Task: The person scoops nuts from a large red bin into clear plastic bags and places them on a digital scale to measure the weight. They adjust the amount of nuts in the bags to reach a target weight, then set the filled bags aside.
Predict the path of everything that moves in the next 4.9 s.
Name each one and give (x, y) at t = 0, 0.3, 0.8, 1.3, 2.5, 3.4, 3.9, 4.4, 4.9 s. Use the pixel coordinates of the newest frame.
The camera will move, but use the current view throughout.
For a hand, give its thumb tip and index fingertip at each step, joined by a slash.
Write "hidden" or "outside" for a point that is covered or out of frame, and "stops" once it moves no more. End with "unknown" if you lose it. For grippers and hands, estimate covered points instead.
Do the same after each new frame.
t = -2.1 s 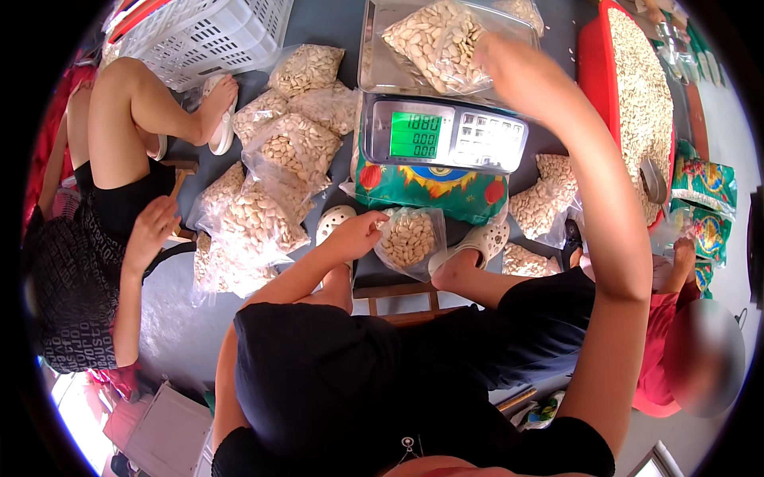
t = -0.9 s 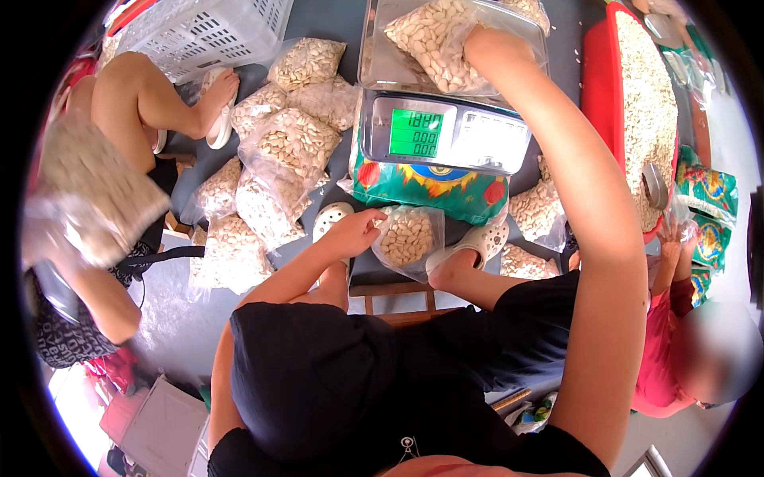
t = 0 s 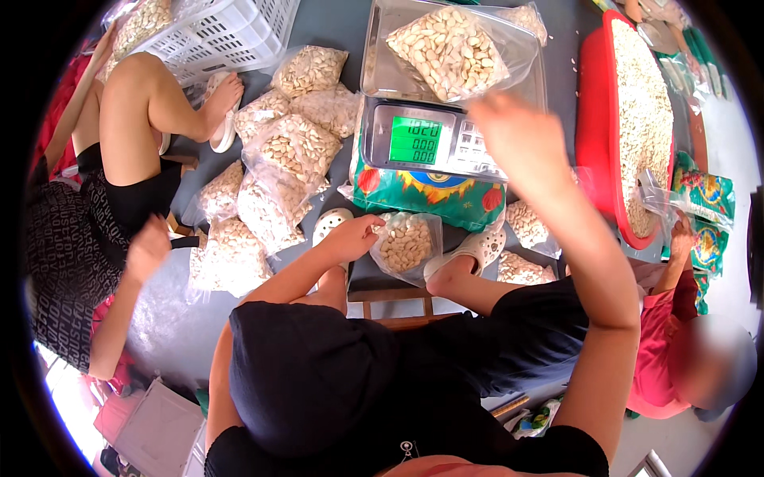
clear plastic bag of nuts: (449, 54) (440, 51) (438, 51) (445, 53) (412, 45) (285, 114) stops
clear plastic bag of nuts: (529, 224) (529, 224) (529, 224) (529, 224) (529, 224) (529, 224) (523, 219) (546, 221) (517, 47)
left hand: (374, 237)/(381, 225) (377, 238)/(383, 225) (375, 237)/(382, 226) (373, 239)/(380, 225) outside (238, 123)/(225, 109) (323, 208)/(333, 197) (346, 202)/(353, 192) (371, 188)/(379, 181)
right hand: (487, 128)/(489, 116) (480, 57)/(483, 56) (475, 51)/(475, 47) (433, 212)/(436, 206) (506, 9)/(499, 30) (457, 89)/(470, 99) (535, 218)/(567, 222) (573, 221)/(569, 224) (559, 55)/(556, 52)

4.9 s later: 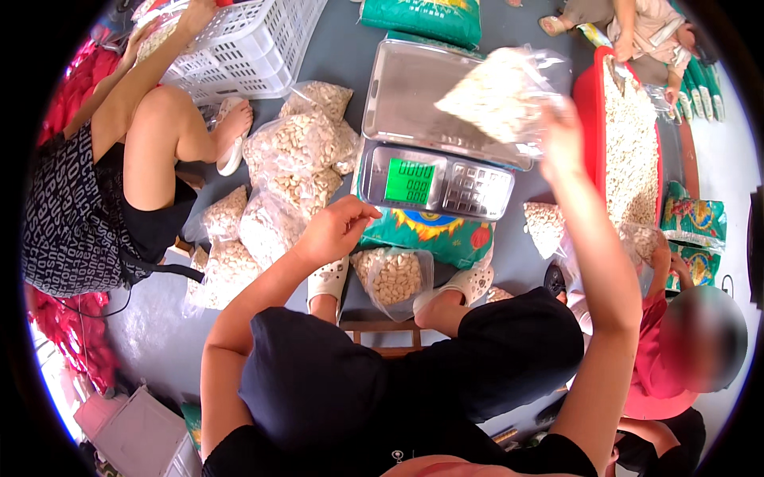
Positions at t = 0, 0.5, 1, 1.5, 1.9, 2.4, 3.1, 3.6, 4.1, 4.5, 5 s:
clear plastic bag of nuts: (501, 95) (466, 108) (461, 107) (456, 101) (451, 107) (451, 107) (451, 107) (450, 104) (442, 107) (449, 104) (450, 106)
left hand: (366, 223)/(374, 217) (437, 99)/(457, 89) (439, 75)/(456, 75) (423, 59)/(423, 60) (402, 92)/(430, 87) (363, 281)/(365, 247) (383, 281)/(374, 245) (385, 279)/(384, 250) (379, 279)/(378, 258) (380, 279)/(380, 261) (380, 278)/(380, 266)
right hand: (541, 100)/(538, 98) (499, 94)/(497, 105) (518, 99)/(519, 106) (550, 107)/(554, 119) (467, 208)/(467, 213) (377, 284)/(373, 273) (405, 270)/(406, 264) (471, 80)/(483, 69) (493, 96)/(491, 101) (543, 38)/(518, 47) (587, 31)/(577, 45)

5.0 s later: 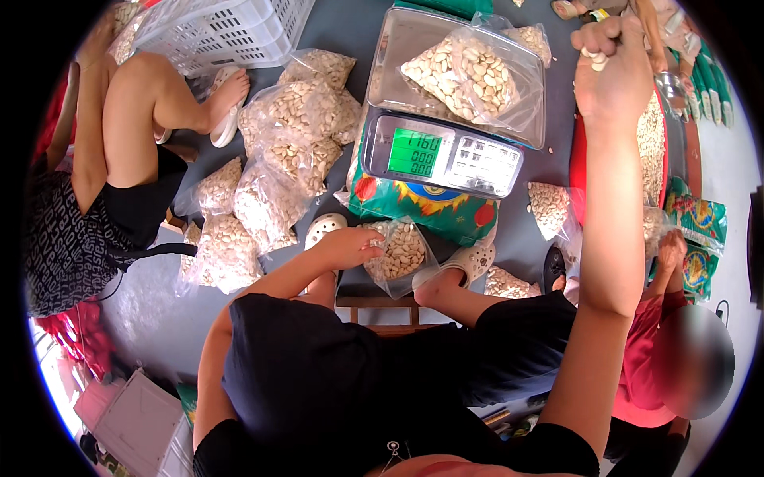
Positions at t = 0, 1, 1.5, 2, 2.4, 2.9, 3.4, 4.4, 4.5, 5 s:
clear plastic bag of nuts: (463, 79) (463, 79) (463, 79) (463, 79) (463, 79) (463, 79) (463, 79) (480, 79) (482, 76) (486, 78)
left hand: (381, 254)/(381, 240) (379, 253)/(379, 240) (373, 252)/(375, 243) (368, 252)/(370, 245) (370, 251)/(374, 240) (363, 249)/(369, 245) (364, 249)/(369, 245) (361, 249)/(365, 244) (361, 249)/(364, 242) (356, 217)/(365, 207)
right hand: (625, 22)/(615, 34) (393, 259)/(390, 248) (401, 270)/(393, 270) (519, 94)/(495, 82) (414, 280)/(413, 275) (393, 259)/(394, 259) (412, 247)/(415, 252) (554, 40)/(530, 23) (542, 34)/(520, 15) (584, 102)/(564, 88)

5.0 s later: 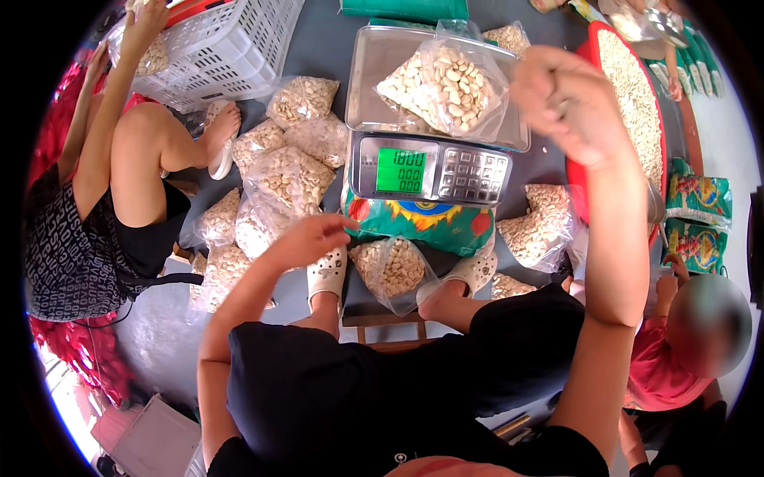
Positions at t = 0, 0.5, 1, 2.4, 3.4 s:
clear plastic bag of nuts: (444, 87) (450, 88) (269, 134) (277, 142) (277, 142)
clear plastic bag of nuts: (532, 240) (532, 240) (532, 240) (541, 238) (444, 80)
left hand: (346, 239)/(355, 229) (427, 50)/(408, 36) (188, 95)/(203, 75) (320, 215)/(329, 206) (384, 127)/(387, 79)
right hand: (550, 94)/(526, 83) (513, 69)/(526, 73) (325, 73)/(338, 106) (561, 243)/(558, 241) (514, 70)/(514, 100)

